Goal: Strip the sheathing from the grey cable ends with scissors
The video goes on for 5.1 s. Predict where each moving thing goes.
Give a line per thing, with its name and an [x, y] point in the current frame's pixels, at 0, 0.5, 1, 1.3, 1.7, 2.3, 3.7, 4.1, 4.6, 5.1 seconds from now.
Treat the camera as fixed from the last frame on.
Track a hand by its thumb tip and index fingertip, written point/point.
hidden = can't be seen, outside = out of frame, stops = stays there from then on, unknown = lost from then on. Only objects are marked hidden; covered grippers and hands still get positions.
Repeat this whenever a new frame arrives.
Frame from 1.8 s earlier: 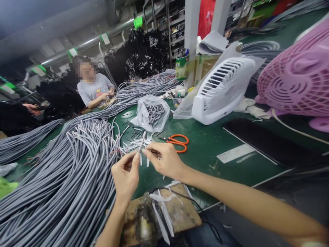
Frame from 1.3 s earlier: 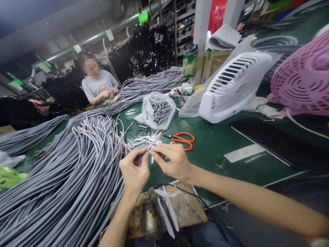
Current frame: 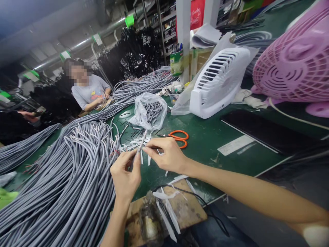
grey cable: [141, 146] [140, 151] [134, 148] [135, 148] [139, 149] [139, 155] [138, 160] [108, 154] [138, 151] [130, 150]
thin dark metal blade: [155, 148] [156, 160] [151, 158] [150, 153] [152, 150] [153, 161] [152, 166] [150, 160] [148, 153] [154, 139]
left hand: [139, 155]/[140, 152] [138, 156]/[142, 152] [132, 151]/[138, 155] [134, 153]/[134, 166] [137, 155]/[141, 158] [136, 158]/[139, 151] [136, 156]/[135, 163] [119, 146]/[120, 161] [137, 152]/[142, 152] [133, 158]/[131, 156]
right hand: [144, 148]/[147, 154] [143, 155]/[142, 159] [138, 160]/[137, 165] [139, 152]/[140, 157] [141, 150]/[141, 156] [142, 156]/[140, 160] [139, 164]/[143, 171] [142, 203]/[145, 205] [140, 154]/[140, 157] [147, 139]/[149, 140]

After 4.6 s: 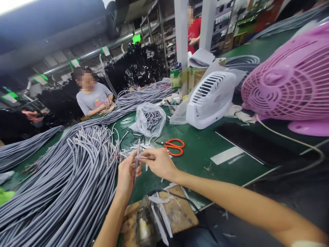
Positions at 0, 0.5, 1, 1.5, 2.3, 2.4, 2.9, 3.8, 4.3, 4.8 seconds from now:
grey cable: [138, 155] [130, 154] [136, 158] [139, 159] [137, 162] [137, 162] [136, 155] [130, 152] [138, 161] [133, 159]
thin dark metal blade: [147, 158] [153, 145] [150, 161] [151, 158] [149, 169] [149, 169] [151, 162] [150, 161] [149, 166] hidden
left hand: [137, 155]/[141, 156] [133, 160]/[132, 159] [135, 163]/[135, 162] [136, 164]/[139, 161] [135, 164]/[138, 164] [134, 163]/[137, 164] [134, 161]/[135, 163] [132, 156]/[133, 157] [137, 162]/[139, 163] [133, 161]/[133, 163]
right hand: [140, 158]/[140, 160] [147, 144]/[148, 146] [141, 158]/[138, 161] [141, 158]/[148, 169] [141, 163]/[141, 169] [140, 164]/[139, 168] [143, 157]/[141, 161] [142, 158]/[142, 164] [140, 167]/[141, 173] [143, 158]/[146, 164]

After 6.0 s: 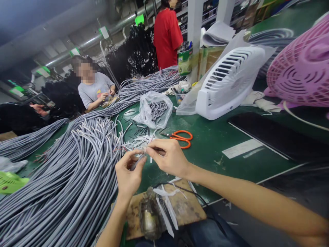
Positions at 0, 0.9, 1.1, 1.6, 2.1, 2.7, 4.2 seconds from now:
grey cable: [143, 154] [143, 148] [144, 148] [137, 145] [136, 149] [135, 149] [139, 145]
thin dark metal blade: [158, 150] [154, 144] [156, 150] [152, 149] [153, 152] [153, 149] [161, 143]
left hand: [145, 158]/[142, 154] [146, 154]/[133, 160] [145, 154]/[139, 150] [138, 150]/[138, 150] [133, 148]/[131, 148] [127, 147]/[128, 151] [140, 151]/[137, 151]
right hand: [147, 147]/[147, 155] [140, 153]/[142, 137] [144, 151]/[146, 138] [144, 153]/[144, 145] [145, 154]/[144, 146] [147, 151]/[146, 144] [152, 140]/[150, 139]

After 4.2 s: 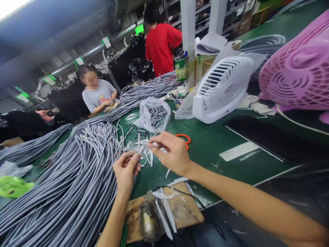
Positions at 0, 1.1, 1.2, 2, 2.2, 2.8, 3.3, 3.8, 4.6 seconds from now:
grey cable: [138, 149] [137, 155] [138, 155] [141, 153] [141, 154] [142, 154] [142, 158] [142, 156] [143, 152]
thin dark metal blade: [158, 147] [151, 159] [152, 158] [153, 157] hidden hidden hidden hidden hidden
left hand: [139, 154]/[136, 154] [135, 158]/[134, 159] [137, 160]/[134, 160] [139, 161]/[127, 161] [140, 161]/[127, 159] [139, 161]/[128, 161] [139, 163]/[130, 159] [141, 162]/[140, 158] [142, 161]/[144, 158]
right hand: [149, 144]/[148, 143] [144, 159]/[142, 162] [145, 158]/[143, 160] [146, 154]/[145, 155] [148, 152]/[146, 155] [147, 154]/[147, 157] [141, 162]/[146, 168] [141, 163]/[145, 167] [143, 155]/[149, 165]

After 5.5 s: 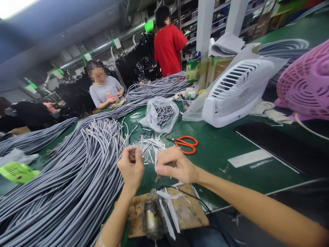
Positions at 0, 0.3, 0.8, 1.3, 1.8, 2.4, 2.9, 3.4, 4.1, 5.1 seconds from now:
grey cable: [141, 148] [139, 151] [146, 152] [146, 155] [147, 155] [135, 152] [150, 160] [151, 159] [153, 151] [147, 157]
thin dark metal blade: hidden hidden [156, 159] [159, 162] [159, 158] [161, 172] [168, 157] [167, 150] [168, 144] [165, 152]
left hand: [139, 149]/[138, 151] [138, 146]/[135, 150] [145, 150]/[144, 154] [145, 153]/[142, 157] [146, 157]/[140, 148] [134, 147]/[137, 153] [151, 159]/[146, 171] [140, 159]/[142, 157] [153, 157]/[156, 153] [145, 162]/[149, 155]
right hand: [156, 169]/[166, 180] [145, 168]/[154, 150] [151, 154]/[153, 164] [148, 156]/[151, 163] [151, 155]/[153, 163] [149, 163]/[152, 171] [153, 151]/[153, 157] [156, 147]/[155, 150] [156, 143]/[153, 145] [155, 149]/[154, 150]

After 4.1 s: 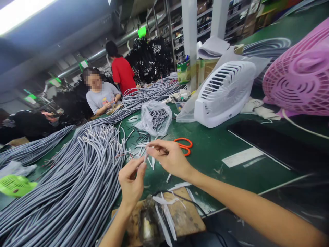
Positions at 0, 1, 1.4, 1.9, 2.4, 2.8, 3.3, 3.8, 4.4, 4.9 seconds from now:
grey cable: [145, 157] [140, 163] [146, 167] [144, 164] [144, 168] [145, 168] [149, 167] [134, 162] [139, 161] [142, 163]
thin dark metal blade: [159, 149] [156, 157] [154, 155] [159, 154] [153, 157] [154, 156] [154, 157] [152, 162] stops
left hand: [145, 163]/[148, 158] [138, 168]/[142, 161] [143, 168]/[147, 166] [144, 166]/[148, 167] [141, 168]/[145, 167] [141, 171]/[148, 168] [146, 169]/[153, 169] [134, 163]/[138, 166] [140, 164]/[143, 165] [147, 170]/[151, 173]
right hand: [146, 150]/[145, 151] [146, 155]/[146, 156] [143, 156]/[153, 166] [144, 156]/[149, 161] [140, 159]/[153, 168] [143, 156]/[153, 165] [143, 157]/[155, 166] [142, 162]/[148, 173] [143, 161]/[148, 174] [145, 150]/[152, 163]

